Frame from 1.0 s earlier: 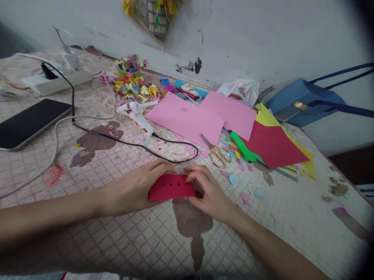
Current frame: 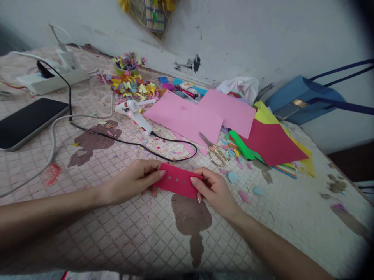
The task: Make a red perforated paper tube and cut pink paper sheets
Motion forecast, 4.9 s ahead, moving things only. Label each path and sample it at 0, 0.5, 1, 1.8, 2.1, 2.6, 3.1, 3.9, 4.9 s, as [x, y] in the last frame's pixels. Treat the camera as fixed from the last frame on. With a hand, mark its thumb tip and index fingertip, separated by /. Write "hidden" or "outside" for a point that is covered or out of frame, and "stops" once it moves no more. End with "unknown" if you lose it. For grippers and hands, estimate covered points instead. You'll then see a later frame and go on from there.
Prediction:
red perforated paper: [178, 180] [176, 178] [173, 170] [172, 180] stops
left hand: [169, 173]/[161, 185] [169, 169]/[163, 177] [171, 172]/[166, 173] [165, 195]/[168, 183] [164, 184]/[168, 182] [169, 175]/[162, 183] [168, 176]/[165, 181] [167, 175]/[162, 182] [166, 178]/[157, 182]
right hand: [191, 179]/[190, 184] [193, 175]/[190, 180] [191, 185]/[186, 174] [188, 184]/[186, 187] [185, 189]/[181, 187] [183, 178]/[186, 186] [180, 179]/[186, 187] [181, 179]/[182, 175] [186, 181]/[191, 189]

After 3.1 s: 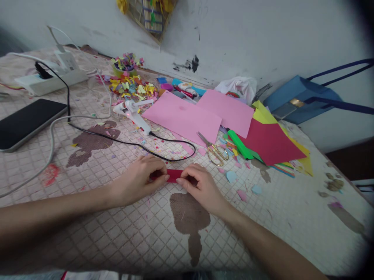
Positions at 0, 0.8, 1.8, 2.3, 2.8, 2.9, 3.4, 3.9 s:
left hand: [166, 175]/[164, 180] [166, 175]/[161, 182] [164, 177]/[156, 182] [169, 179]/[163, 181] [168, 178]/[163, 181] [168, 177]/[165, 179] [167, 178]/[168, 178] [165, 184]/[167, 190]
right hand: [179, 178]/[184, 186] [180, 179]/[181, 175] [184, 181]/[189, 189] [185, 180]/[190, 187] [182, 175]/[179, 173] [182, 175]/[179, 173] [184, 180]/[178, 183] [182, 188]/[176, 191]

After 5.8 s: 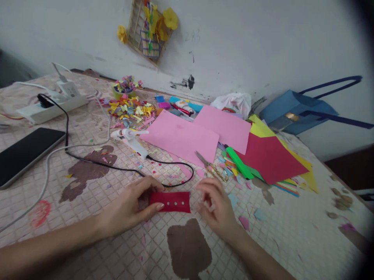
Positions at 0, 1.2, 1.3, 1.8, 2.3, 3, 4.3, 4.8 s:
red perforated paper: [169, 202] [172, 199] [172, 199] [171, 198] [169, 199] [168, 199] [125, 199] [130, 179]
white hot glue gun: [129, 139] [129, 139] [129, 139] [129, 139] [129, 139] [129, 139] [174, 140] [202, 152]
left hand: [159, 203]/[162, 195] [159, 202]/[158, 207] [159, 201]/[158, 207] [167, 201]/[163, 207] [160, 198]/[153, 203] [156, 205]/[152, 205] [105, 215]/[104, 227] [115, 194]/[112, 204]
right hand: [195, 203]/[193, 189] [177, 209]/[179, 207] [176, 209]/[178, 205] [176, 202]/[180, 209] [177, 201]/[183, 208] [179, 207]/[184, 208] [167, 153]/[170, 158] [196, 170]/[195, 174]

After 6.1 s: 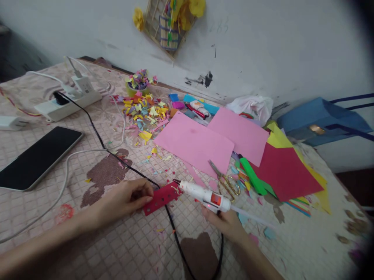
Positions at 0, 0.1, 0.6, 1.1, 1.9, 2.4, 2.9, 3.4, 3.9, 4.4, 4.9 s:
red perforated paper: [161, 198] [162, 198] [158, 202] [159, 182] [157, 187] stops
white hot glue gun: [205, 196] [206, 194] [209, 191] [212, 190] [198, 209] [195, 214] [193, 211] [184, 220] [184, 218] [194, 204] [197, 198]
left hand: [151, 197]/[150, 201] [153, 199]/[150, 204] [155, 196]/[160, 197] [157, 185]/[157, 184] [161, 186]/[155, 190] [161, 185]/[154, 191] [159, 187]/[163, 181] stops
right hand: [202, 209]/[204, 211] [203, 207]/[204, 208] [203, 204]/[206, 210] [205, 202]/[204, 208] [194, 223]/[200, 227] [192, 224]/[195, 232] [190, 223]/[196, 229] [182, 233]/[190, 241] [182, 229]/[189, 239] [191, 214]/[194, 222] [194, 210]/[196, 215]

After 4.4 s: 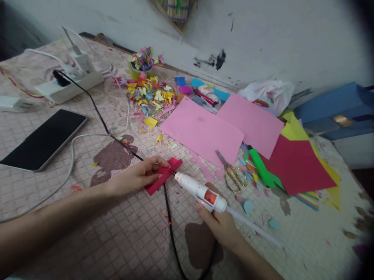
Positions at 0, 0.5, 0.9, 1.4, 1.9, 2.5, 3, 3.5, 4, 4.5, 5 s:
white hot glue gun: [200, 192] [203, 187] [192, 200] [187, 209] [205, 186] [189, 206] [183, 215] [192, 203] [206, 186] [201, 190] [199, 194]
right hand: [196, 202]/[200, 209] [199, 198]/[201, 203] [190, 210]/[194, 218] [186, 217]/[192, 225] [201, 197]/[203, 204] [187, 214]/[195, 223] [181, 223]/[189, 230] [189, 212]/[195, 222] [200, 197]/[202, 202] [197, 202]/[199, 208] [193, 206]/[196, 213]

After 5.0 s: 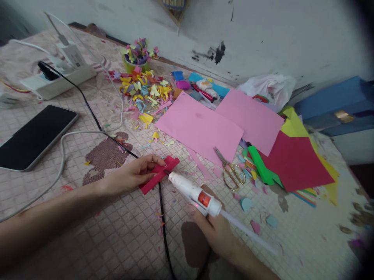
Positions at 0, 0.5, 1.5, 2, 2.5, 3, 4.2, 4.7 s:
red perforated paper: [159, 174] [159, 174] [154, 205] [152, 202] [159, 199] [162, 201] [162, 191] [162, 196]
white hot glue gun: [195, 194] [203, 183] [183, 143] [145, 127] [149, 128] stops
left hand: [161, 175]/[165, 168] [158, 174]/[164, 168] [156, 211]/[165, 200] [153, 209]/[164, 198] [163, 204]/[169, 194] [167, 204]/[173, 195] [162, 180]/[173, 185] [167, 198]/[174, 190]
right hand: [189, 205]/[193, 212] [198, 194]/[198, 198] [184, 157]/[182, 153] [161, 140]/[160, 129] [190, 197]/[190, 178] [171, 204]/[174, 192] [171, 194]/[174, 192] [168, 194]/[172, 193]

